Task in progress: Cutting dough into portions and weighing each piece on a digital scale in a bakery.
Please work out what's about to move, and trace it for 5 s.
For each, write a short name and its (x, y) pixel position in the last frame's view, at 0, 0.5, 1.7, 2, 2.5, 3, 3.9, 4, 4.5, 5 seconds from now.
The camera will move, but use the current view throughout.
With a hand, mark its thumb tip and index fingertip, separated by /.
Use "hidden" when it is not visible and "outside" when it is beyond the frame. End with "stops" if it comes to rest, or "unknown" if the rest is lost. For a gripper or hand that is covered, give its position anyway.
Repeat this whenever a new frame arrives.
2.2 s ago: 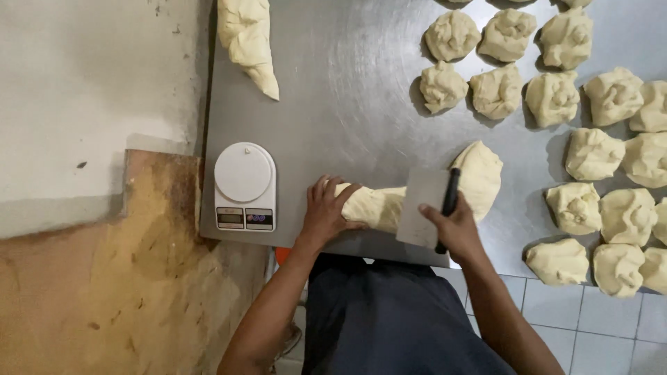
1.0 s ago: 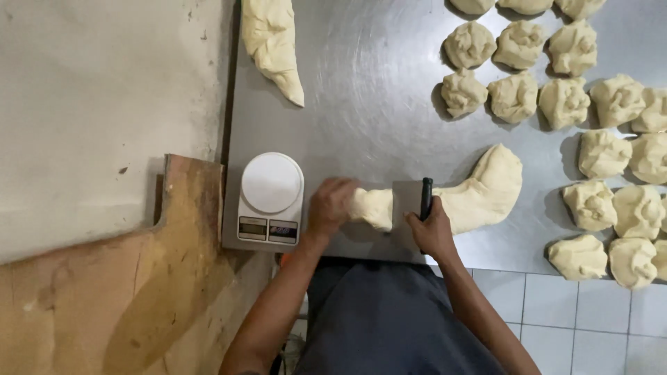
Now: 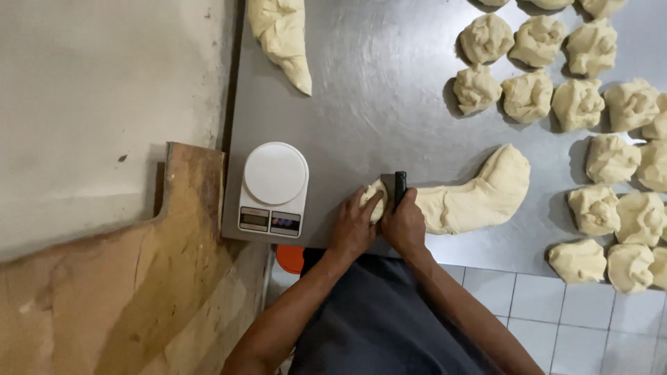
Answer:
metal dough scraper with black handle: (394, 191) (383, 198) (375, 206) (337, 204) (388, 170) (343, 189) (241, 183) (240, 185) (237, 178) (237, 171)
cut dough portion: (373, 200) (281, 186) (249, 178) (264, 185) (243, 182) (233, 190) (189, 197) (182, 201) (199, 170) (151, 228)
left hand: (374, 229)/(380, 194) (283, 191)/(271, 165) (271, 193)/(254, 178) (250, 179)/(244, 176) (372, 233)/(369, 227) (223, 206)/(212, 186) (226, 200)/(216, 187) (224, 199)/(214, 188) (224, 195)/(219, 179) (222, 197)/(225, 190)
right hand: (388, 202)/(404, 196) (382, 204)/(398, 194) (371, 211)/(384, 203) (334, 204)/(342, 192) (383, 172)/(388, 155) (336, 192)/(343, 176) (241, 187)/(249, 171) (239, 186)/(246, 169) (239, 184)/(246, 169) (238, 180)/(248, 168)

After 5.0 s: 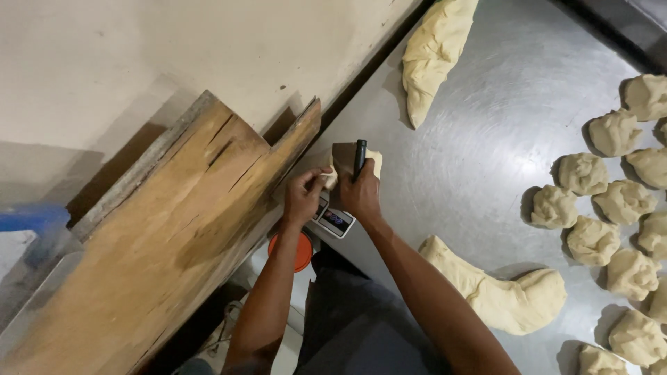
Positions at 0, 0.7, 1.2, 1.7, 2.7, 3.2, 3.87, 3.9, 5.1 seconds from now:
metal dough scraper with black handle: (349, 165) (388, 163) (498, 238) (449, 236) (341, 178) (449, 190) (445, 225) (443, 226) (520, 298)
cut dough portion: (372, 164) (372, 164) (372, 164) (372, 164) (372, 164) (372, 164) (372, 164) (355, 174) (614, 81)
small dough scrap: (329, 178) (382, 259) hidden hidden hidden hidden hidden hidden hidden
left hand: (325, 178)/(330, 174) (378, 267)/(386, 249) (428, 289)/(441, 274) (317, 187)/(314, 181) (341, 218)/(348, 212) (438, 277)/(442, 272) (361, 211)/(344, 185) (363, 210)/(340, 177) (627, 64)/(622, 62)
right hand: (345, 172)/(360, 168) (387, 162)/(389, 158) (498, 243)/(504, 228) (440, 234)/(447, 220) (334, 192)/(350, 180) (441, 187)/(448, 167) (443, 223)/(449, 209) (440, 223)/(446, 209) (517, 303)/(515, 296)

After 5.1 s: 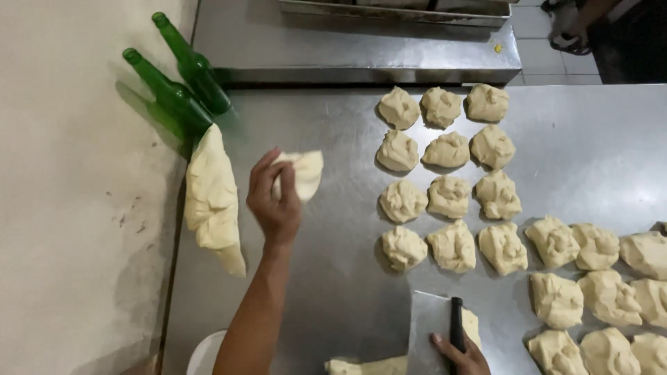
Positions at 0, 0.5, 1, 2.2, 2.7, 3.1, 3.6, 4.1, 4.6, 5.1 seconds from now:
metal dough scraper with black handle: (435, 328) hidden hidden (379, 361) outside outside outside outside outside outside
cut dough portion: (302, 173) (345, 99) (340, 95) stops
left hand: (288, 169)/(289, 164) (367, 92)/(338, 73) (363, 118)/(346, 97) outside/(363, 360) outside/(229, 363) outside outside outside outside outside

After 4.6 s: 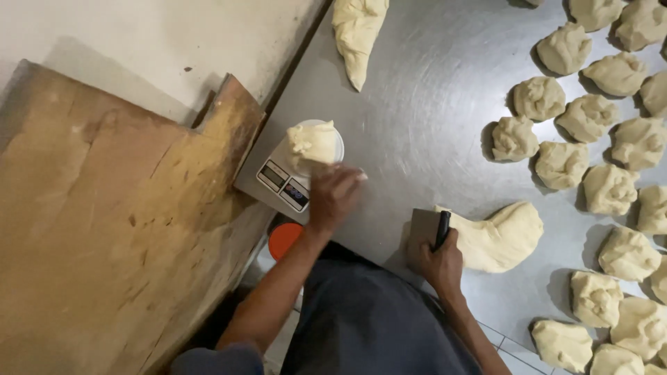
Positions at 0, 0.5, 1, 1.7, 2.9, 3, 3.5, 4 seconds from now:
metal dough scraper with black handle: (428, 235) (447, 242) (442, 251) (464, 251) (441, 234) (437, 234) (423, 233) (472, 212)
cut dough portion: (313, 144) (313, 144) (313, 144) (313, 144) (313, 144) (316, 143) (306, 151) (388, 61)
left hand: (362, 178)/(360, 172) (411, 243)/(412, 231) (411, 239)/(410, 230) (388, 205)/(385, 189) (354, 178)/(352, 170) (327, 158)/(321, 144) (315, 158)/(299, 147) (383, 42)/(384, 42)
right hand: (423, 239)/(442, 235) (442, 240)/(451, 233) (435, 250)/(451, 250) (454, 243)/(469, 245) (437, 229)/(446, 227) (436, 228)/(445, 227) (420, 233)/(432, 229) (472, 207)/(483, 210)

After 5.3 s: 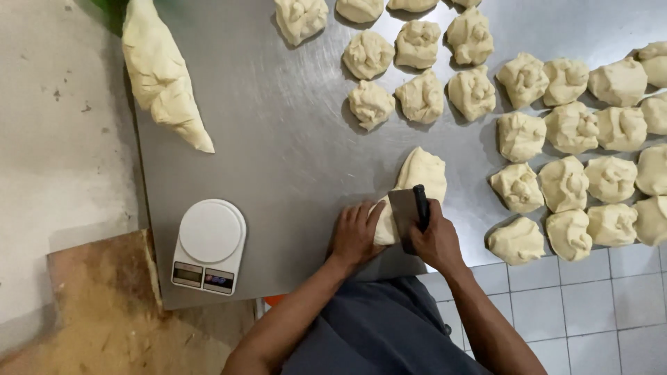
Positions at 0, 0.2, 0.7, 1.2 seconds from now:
metal dough scraper with black handle: (409, 214) (399, 213) (397, 214) (400, 226)
cut dough portion: (384, 222) (380, 226) (354, 241) (221, 248)
left hand: (392, 240)/(381, 198) (384, 247)/(380, 205) (361, 259)/(350, 227) (244, 263)/(231, 226)
right hand: (412, 223)/(425, 203) (398, 221)/(414, 208) (390, 220)/(410, 205) (393, 226)/(409, 217)

